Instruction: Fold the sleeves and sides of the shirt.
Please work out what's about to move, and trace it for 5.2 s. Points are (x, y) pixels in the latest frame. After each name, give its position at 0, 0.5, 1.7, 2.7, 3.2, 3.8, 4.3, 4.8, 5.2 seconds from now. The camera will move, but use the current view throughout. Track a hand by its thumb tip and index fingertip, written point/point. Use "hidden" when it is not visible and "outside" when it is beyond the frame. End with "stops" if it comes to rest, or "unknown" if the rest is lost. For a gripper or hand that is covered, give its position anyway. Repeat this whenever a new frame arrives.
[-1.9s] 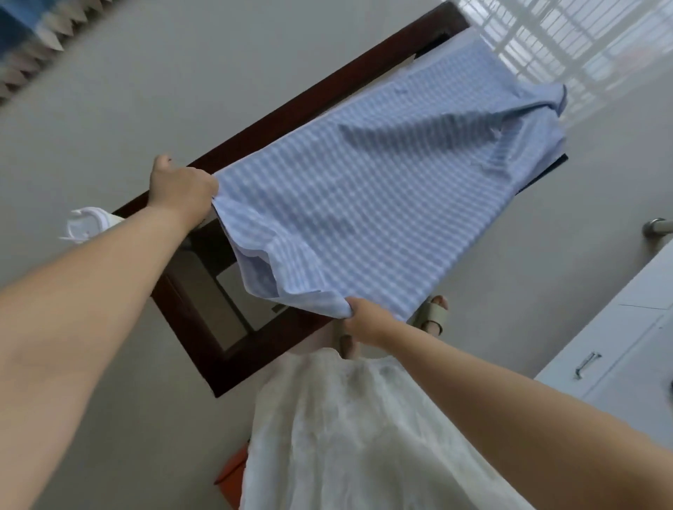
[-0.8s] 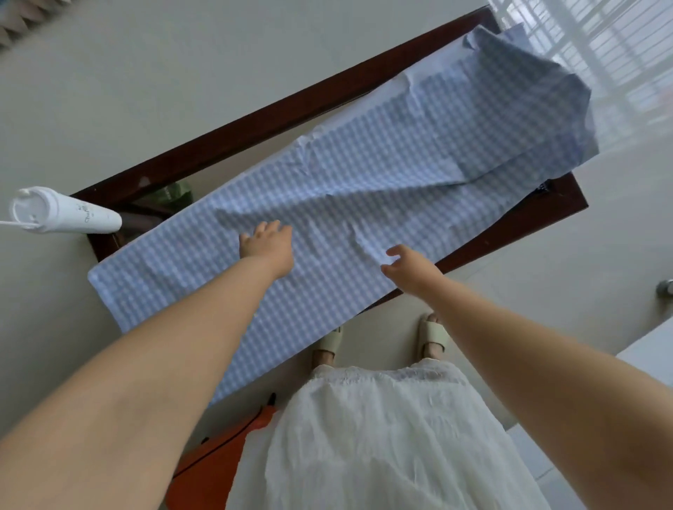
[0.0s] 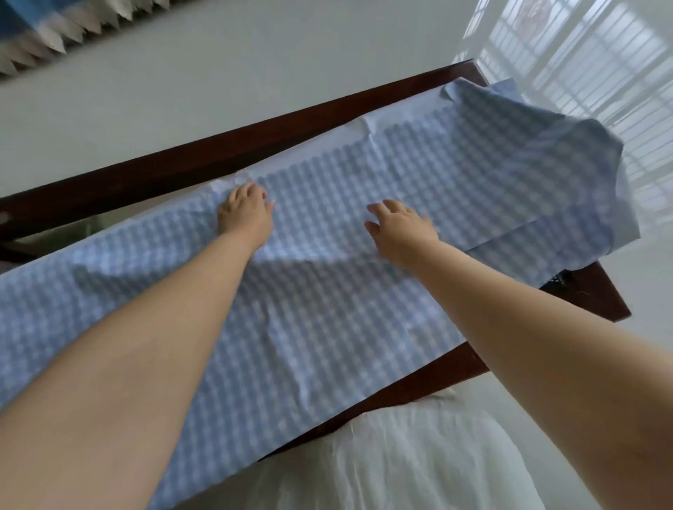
blue checked cloth shirt: (321, 258) (333, 263) (380, 253) (403, 256) (401, 251) (406, 265) (398, 268) (385, 242) (382, 248)
left hand: (271, 200)/(261, 194) (294, 179)/(272, 167) (345, 134)/(340, 135) (462, 201)/(461, 175) (463, 201)/(462, 175) (470, 205)/(453, 155) (546, 237)/(528, 211) (515, 253)/(531, 232) (509, 241)/(510, 203)
right hand: (369, 223)/(372, 207) (353, 178)/(352, 147) (586, 217)/(582, 224) (634, 237)/(629, 237) (637, 211)/(634, 238) (538, 248)/(516, 234) (564, 226)/(572, 213) (546, 221)/(588, 200) (594, 183)/(595, 175)

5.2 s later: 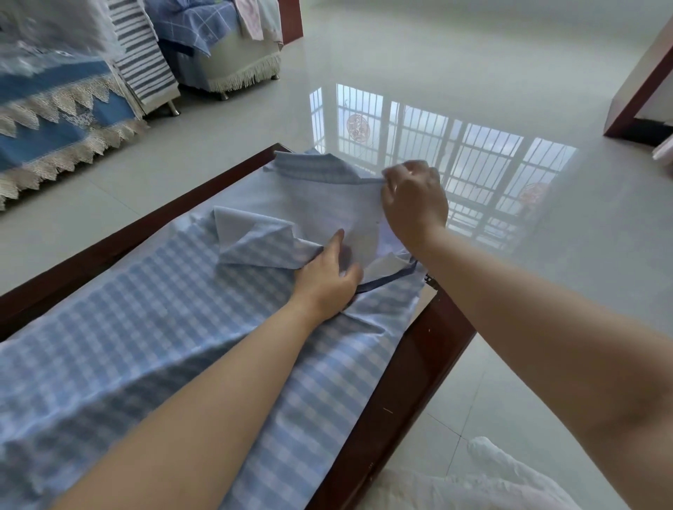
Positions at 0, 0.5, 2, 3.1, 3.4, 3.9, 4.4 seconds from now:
blue checked cloth shirt: (231, 331) (225, 341) (293, 321) (270, 323) (270, 315) (302, 293) (301, 296)
left hand: (355, 261)/(340, 227) (356, 265)/(346, 231) (422, 173)/(408, 168) (212, 217)/(190, 217) (196, 210)/(190, 218) (198, 209)/(197, 217) (213, 214)/(202, 217)
right hand: (390, 178)/(391, 174) (334, 166)/(338, 179) (427, 123)/(434, 144) (427, 207)/(443, 208) (435, 188)/(442, 198) (460, 150)/(468, 150) (460, 155)/(472, 169)

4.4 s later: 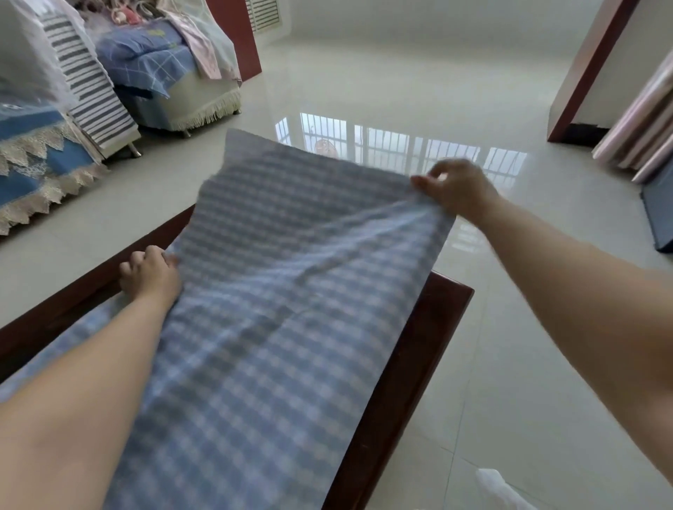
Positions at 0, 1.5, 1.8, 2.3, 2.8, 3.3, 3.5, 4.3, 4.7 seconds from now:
blue checked cloth shirt: (268, 331) (235, 376) (219, 366) (230, 376) (225, 377) (223, 367) (225, 373) (221, 376) (200, 395)
left hand: (169, 257)/(158, 261) (299, 305)/(291, 278) (308, 313)/(292, 264) (311, 312)/(315, 318) (305, 309)/(308, 299) (336, 348)/(336, 334) (325, 359)/(328, 334) (321, 362)/(332, 329) (310, 353)/(321, 320)
right hand: (407, 176)/(420, 188) (399, 219)/(423, 210) (385, 219)/(390, 215) (372, 248)/(402, 255) (398, 237)/(400, 231) (408, 233)/(435, 230) (384, 236)/(402, 244) (404, 284)/(417, 283) (358, 389)/(349, 368)

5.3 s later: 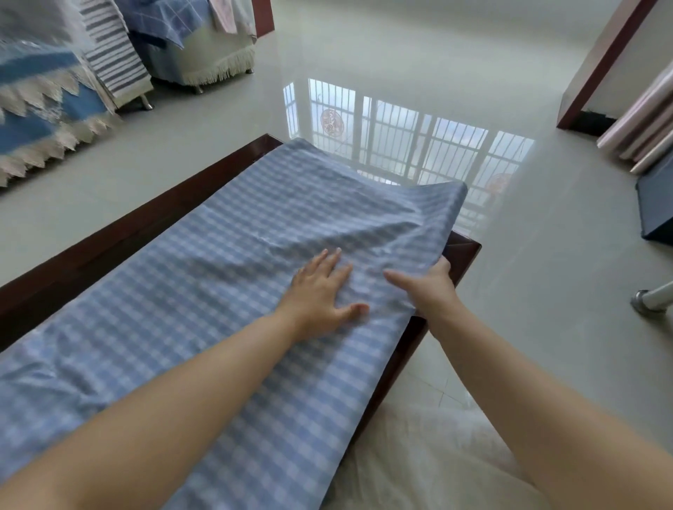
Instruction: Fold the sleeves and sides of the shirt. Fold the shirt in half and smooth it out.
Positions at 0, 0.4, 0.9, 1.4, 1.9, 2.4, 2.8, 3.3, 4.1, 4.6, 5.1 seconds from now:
blue checked cloth shirt: (247, 315) (248, 319) (238, 323) (219, 344) (208, 394) (238, 391) (245, 369) (261, 368) (274, 341) (285, 329) (285, 331)
left hand: (366, 303)/(349, 259) (277, 257)/(268, 230) (303, 276)/(291, 247) (74, 232)/(143, 237) (143, 250)/(104, 254) (224, 185)/(211, 216) (197, 181)/(188, 199) (216, 191)/(202, 218) (218, 140)/(204, 152) (256, 234)/(241, 215) (243, 231)/(211, 215)
right hand: (383, 276)/(422, 256) (390, 260)/(393, 258) (420, 242)/(408, 233) (365, 328)/(314, 335) (385, 347)/(351, 358) (387, 364)/(342, 358) (340, 280)/(367, 284) (363, 279)/(386, 281) (385, 236)/(405, 253) (362, 304)/(355, 261) (420, 259)/(457, 240)

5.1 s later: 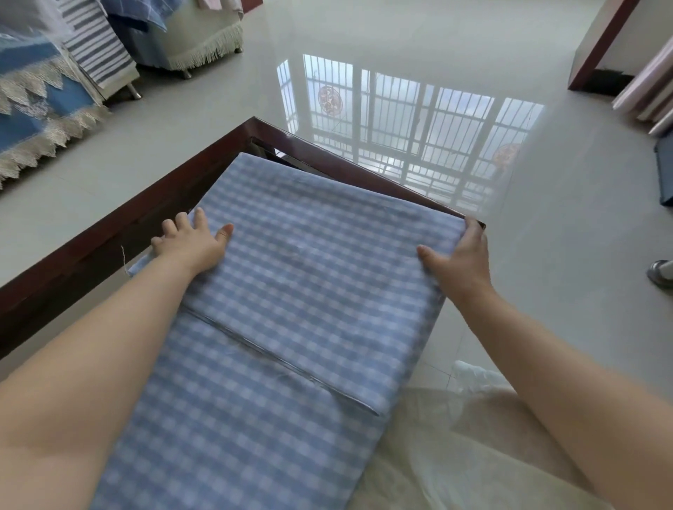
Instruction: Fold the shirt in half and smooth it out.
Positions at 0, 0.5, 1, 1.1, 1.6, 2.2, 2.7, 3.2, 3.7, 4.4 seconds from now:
blue checked cloth shirt: (279, 326) (265, 324) (286, 323) (283, 320) (280, 316) (252, 313) (222, 370) (254, 390) (262, 381) (269, 361)
left hand: (229, 224)/(195, 208) (349, 323)/(336, 276) (186, 235)/(171, 243) (202, 255)/(176, 257) (166, 238)/(173, 235) (80, 190)/(146, 207) (143, 245)/(137, 253) (187, 247)/(168, 222) (235, 276)/(232, 246) (210, 244)/(198, 224)
right hand: (417, 244)/(457, 221) (426, 209)/(416, 215) (418, 247)/(448, 236) (416, 256)/(436, 240) (436, 273)/(429, 242) (443, 284)/(401, 286) (433, 350)/(391, 318) (436, 283)/(401, 307) (431, 286)/(430, 279) (335, 309)/(341, 268)

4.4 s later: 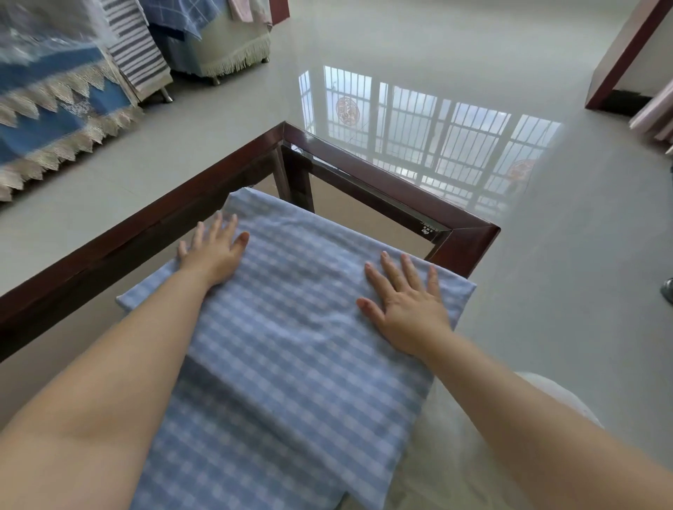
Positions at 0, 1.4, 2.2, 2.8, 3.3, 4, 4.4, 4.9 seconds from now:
blue checked cloth shirt: (294, 342) (294, 305) (288, 320) (289, 319) (323, 279) (363, 253) (348, 247) (321, 239)
left hand: (246, 233)/(235, 216) (245, 240)/(208, 212) (124, 355)/(102, 382) (131, 391)/(135, 391) (226, 202)/(237, 205) (284, 261)/(247, 250) (264, 247)/(219, 215) (349, 324)/(326, 280)
right hand: (360, 295)/(366, 260) (348, 239)/(358, 194) (304, 335)/(284, 295) (303, 332)/(285, 295) (366, 292)/(325, 305) (458, 301)/(443, 298) (400, 302)/(417, 288) (338, 325)/(330, 289)

